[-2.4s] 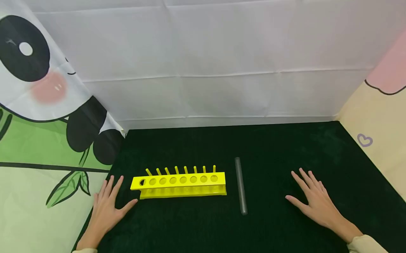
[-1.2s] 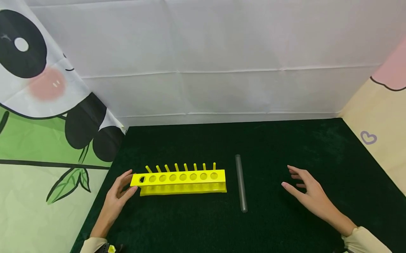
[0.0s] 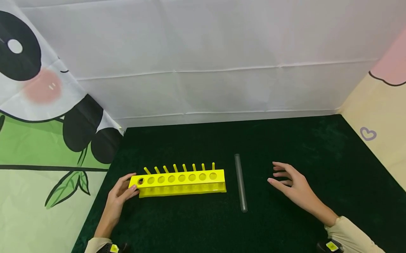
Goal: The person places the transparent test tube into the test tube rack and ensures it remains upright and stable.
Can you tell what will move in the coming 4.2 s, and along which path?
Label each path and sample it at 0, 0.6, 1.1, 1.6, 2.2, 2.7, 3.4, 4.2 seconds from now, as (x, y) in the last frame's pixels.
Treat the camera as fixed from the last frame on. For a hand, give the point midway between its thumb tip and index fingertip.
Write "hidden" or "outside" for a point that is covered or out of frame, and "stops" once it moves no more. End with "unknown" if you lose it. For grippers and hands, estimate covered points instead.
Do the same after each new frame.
right hand: (266, 170) (260, 170) (256, 169) (252, 167) (247, 167) (244, 166) (235, 167) (232, 169)

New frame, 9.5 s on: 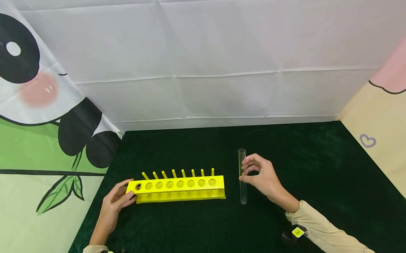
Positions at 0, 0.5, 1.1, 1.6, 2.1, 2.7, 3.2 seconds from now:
transparent test tube: (242, 176) (241, 175) (243, 168) (242, 166) (241, 164) (238, 163) (236, 161)
right hand: (235, 170) (234, 171) (237, 165) (236, 163) (234, 161) (233, 160) (230, 158)

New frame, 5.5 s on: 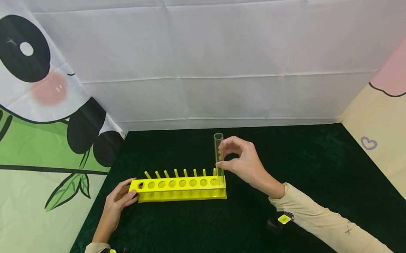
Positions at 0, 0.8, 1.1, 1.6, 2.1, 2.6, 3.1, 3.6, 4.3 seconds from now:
transparent test tube: (219, 160) (213, 161) (213, 162) (213, 164) (216, 163) (219, 164) (220, 166) (220, 167) (218, 174)
right hand: (213, 156) (207, 157) (207, 159) (206, 162) (209, 161) (213, 161) (214, 163) (214, 165) (212, 172)

